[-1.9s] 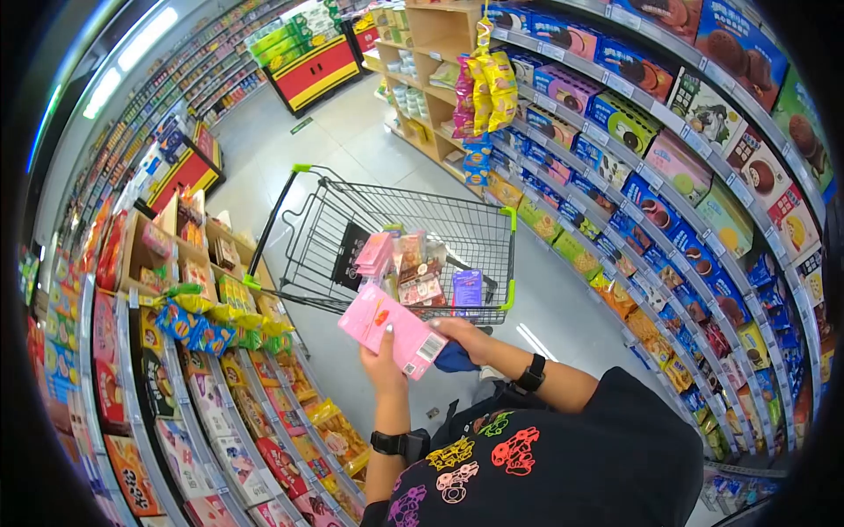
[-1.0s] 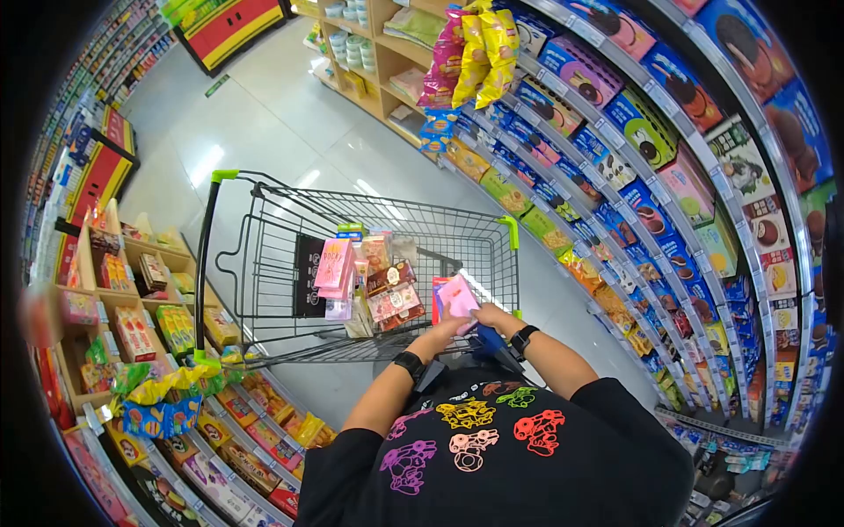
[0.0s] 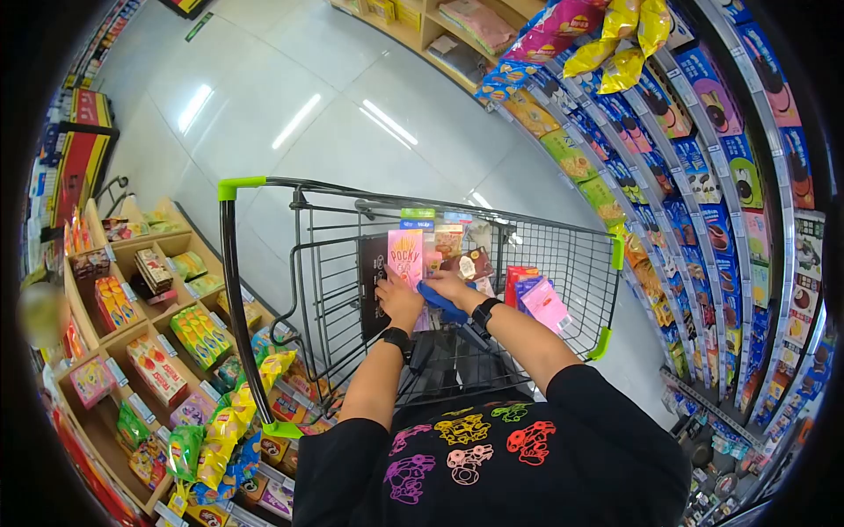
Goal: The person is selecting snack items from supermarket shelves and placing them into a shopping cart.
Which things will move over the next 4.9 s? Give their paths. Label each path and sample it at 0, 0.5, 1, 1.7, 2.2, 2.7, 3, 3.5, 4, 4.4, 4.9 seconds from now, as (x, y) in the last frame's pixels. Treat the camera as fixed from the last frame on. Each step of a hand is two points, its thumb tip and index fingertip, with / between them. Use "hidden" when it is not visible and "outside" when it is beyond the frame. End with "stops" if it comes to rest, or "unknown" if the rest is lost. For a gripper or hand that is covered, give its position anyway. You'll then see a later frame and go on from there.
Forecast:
pink Pocky box: (405, 258) (455, 284) (528, 375) (575, 464) (543, 498) (527, 524) outside outside outside outside (534, 506)
blue cloth: (442, 300) (471, 281) (572, 398) (623, 502) outside outside outside outside outside outside outside
left hand: (422, 287)/(386, 266) (461, 325)/(446, 291) (540, 430)/(527, 389) (596, 513)/(585, 493) outside/(565, 515) outside outside outside outside outside outside/(535, 522)
right hand: (422, 281)/(425, 283) (470, 256)/(478, 259) (573, 377)/(583, 376) (631, 499)/(638, 493) outside outside outside outside outside outside outside

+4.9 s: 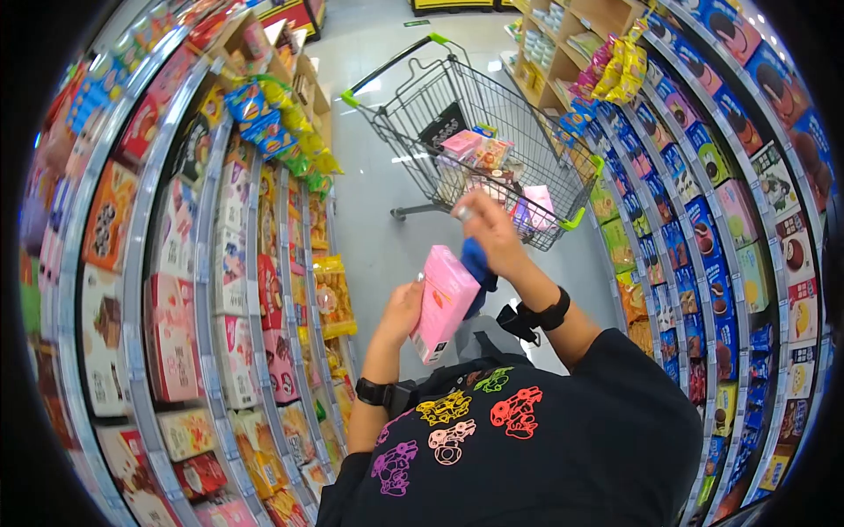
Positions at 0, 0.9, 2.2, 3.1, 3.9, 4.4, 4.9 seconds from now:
pink Pocky box: (443, 303) (504, 144) (539, 197) stops
pink Pocky box: (462, 144) (462, 144) (462, 144) (462, 142) (476, 137) (479, 163) (494, 168)
blue cloth: (477, 266) (536, 154) (530, 222) (479, 179) (484, 135) (506, 130) (528, 146)
left hand: (419, 278)/(436, 292) (514, 141)/(531, 148) (533, 194)/(533, 201) (465, 145)/(453, 129) (468, 132)/(461, 135) (473, 132)/(482, 144) (493, 143)/(502, 156)
right hand: (463, 223)/(461, 211) (538, 135)/(547, 138) (548, 207)/(553, 205) (470, 152)/(471, 160) (481, 119)/(484, 125) (515, 106)/(524, 106) (545, 120)/(562, 117)

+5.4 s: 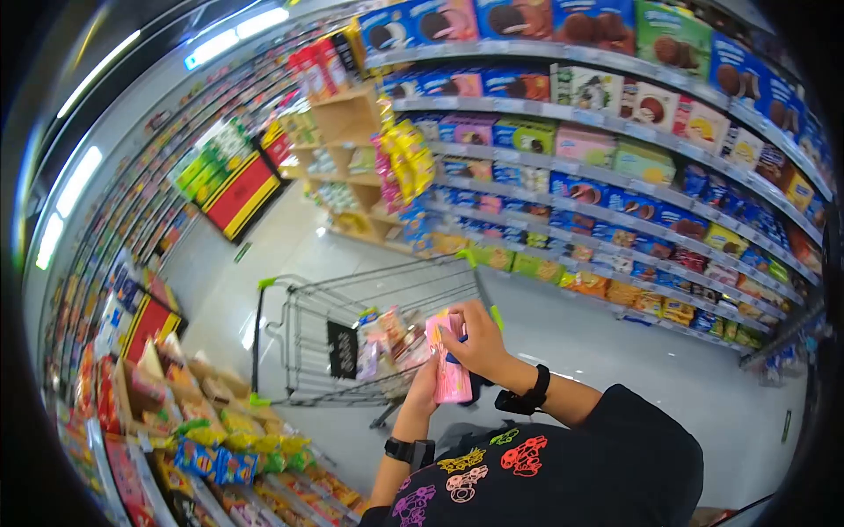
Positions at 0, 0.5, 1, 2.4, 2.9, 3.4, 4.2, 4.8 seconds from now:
pink Pocky box: (450, 357) (579, 280) (638, 345) (446, 487) (434, 380) (450, 324) stops
blue cloth: (468, 373) (628, 288) (676, 353) (473, 494) (454, 365) (459, 319) (378, 350) (387, 366)
left hand: (433, 352)/(454, 349) (587, 269)/(611, 267) (634, 344)/(646, 338) (441, 496)/(454, 474) (414, 372)/(423, 367) (440, 321)/(435, 325) (368, 354)/(351, 349) (375, 362)/(353, 360)
right hand: (444, 332)/(454, 313) (626, 272)/(633, 253) (669, 335)/(669, 320) (482, 509)/(459, 482) (453, 367)/(445, 356) (458, 321)/(462, 306) (365, 342)/(378, 345) (375, 357)/(383, 358)

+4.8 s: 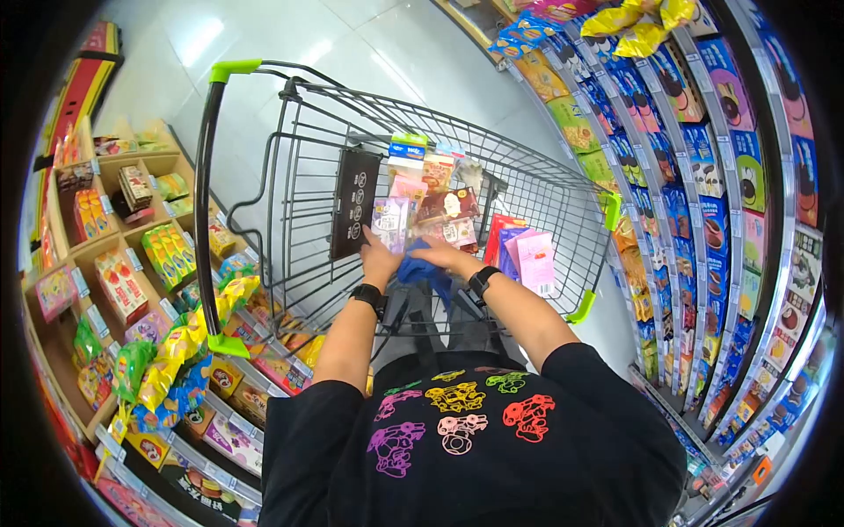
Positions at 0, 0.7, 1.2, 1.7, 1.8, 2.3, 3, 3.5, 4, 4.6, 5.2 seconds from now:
purple and white snack box: (389, 224) (482, 372) (435, 461) (480, 526) outside (508, 522) (457, 515) (492, 427) (543, 259) (525, 253) (535, 264)
blue cloth: (423, 271) (538, 441) (491, 494) (495, 525) (497, 522) outside outside (551, 434) (570, 297) (586, 295) (439, 275)
left hand: (403, 250)/(365, 227) (506, 443)/(471, 408) (499, 479)/(477, 464) (521, 524)/(505, 526) outside (530, 523)/(520, 519) (502, 516)/(466, 503) (501, 460)/(515, 409) (534, 279)/(531, 267) (526, 282)/(522, 279) (390, 248)/(374, 250)
right hand: (411, 253)/(416, 244) (533, 443)/(561, 420) (497, 491)/(496, 493) (510, 518)/(492, 526) (510, 518)/(492, 521) outside outside/(474, 523) (557, 447)/(546, 423) (573, 306)/(588, 283) (587, 309)/(598, 278) (426, 264)/(429, 233)

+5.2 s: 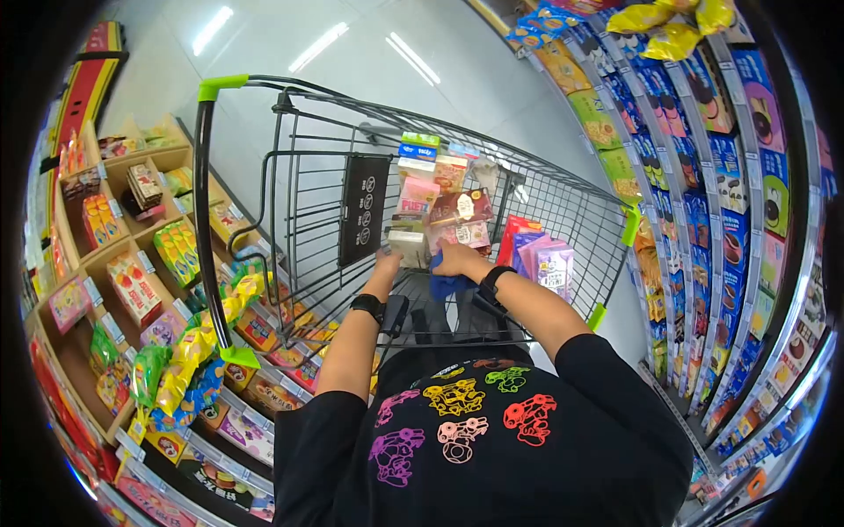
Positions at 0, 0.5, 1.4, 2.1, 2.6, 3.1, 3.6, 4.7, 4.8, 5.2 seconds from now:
cream white snack box: (407, 246) (411, 242) (506, 443) (422, 493) (447, 494) (441, 481) (418, 449) (373, 451) (367, 461) (356, 509)
blue cloth: (450, 282) (432, 267) (574, 514) outside (471, 524) (471, 517) (489, 458) (407, 399) (397, 398) (407, 421)
wire shopping cart with green corners: (419, 217) (419, 217) (419, 217) (419, 217) (419, 217) (419, 217) (419, 217) (367, 245) (358, 246) (350, 262)
left hand: (401, 253)/(385, 253) (409, 258)/(393, 243) (497, 489)/(529, 463) (432, 519)/(440, 506) (450, 518)/(442, 513) (446, 515)/(434, 493) (412, 486)/(407, 466) (353, 479)/(352, 461) (345, 490)/(344, 471) outside/(334, 526)
right hand: (436, 272)/(441, 238) (423, 252)/(429, 240) (563, 513)/(584, 515) outside outside/(455, 523) (473, 525)/(458, 512) (494, 462)/(489, 447) (411, 400)/(404, 395) (404, 400)/(396, 395) (391, 424)/(393, 411)

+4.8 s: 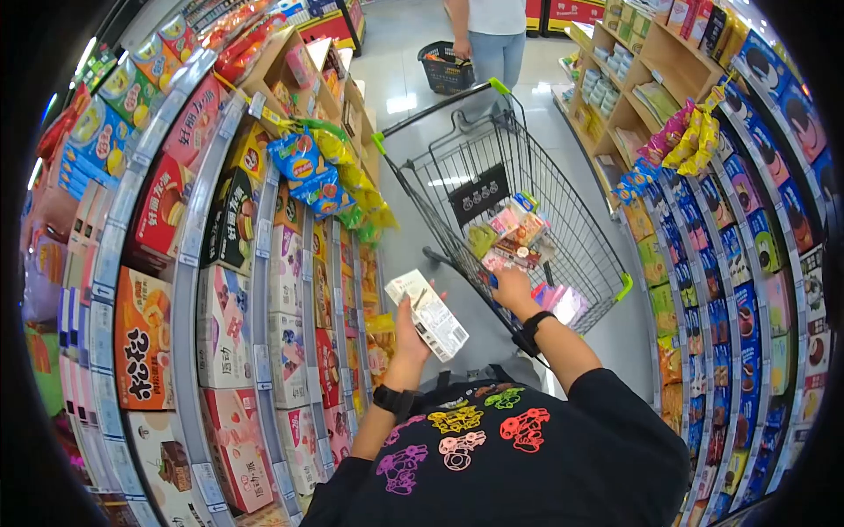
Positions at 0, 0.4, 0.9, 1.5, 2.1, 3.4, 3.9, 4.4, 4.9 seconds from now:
cream white snack box: (427, 315) (394, 319) (419, 316) (446, 299) (526, 265) (517, 270) (517, 270) hidden hidden
olive green snack box: (480, 240) (480, 240) (480, 240) (480, 240) (480, 240) (447, 281) (451, 277) (488, 269) (530, 229)
blue cloth: (494, 282) (500, 292) (444, 312) (479, 328) (532, 293) (475, 250) (480, 243) (543, 218) (559, 203)
left hand: (402, 294)/(421, 279) (338, 308)/(378, 275) (383, 299)/(395, 293) (437, 270)/(444, 267) (526, 264)/(524, 259) (476, 228)/(469, 224) (474, 227)/(476, 229) (513, 204)/(527, 199) (553, 183)/(563, 194)
right hand: (498, 289)/(498, 276) (489, 280)/(500, 268) (435, 311)/(443, 290) (464, 305)/(459, 299) (542, 266)/(536, 273) (478, 234)/(487, 240) (480, 233)/(489, 234) (543, 203)/(545, 193) (559, 197)/(574, 185)

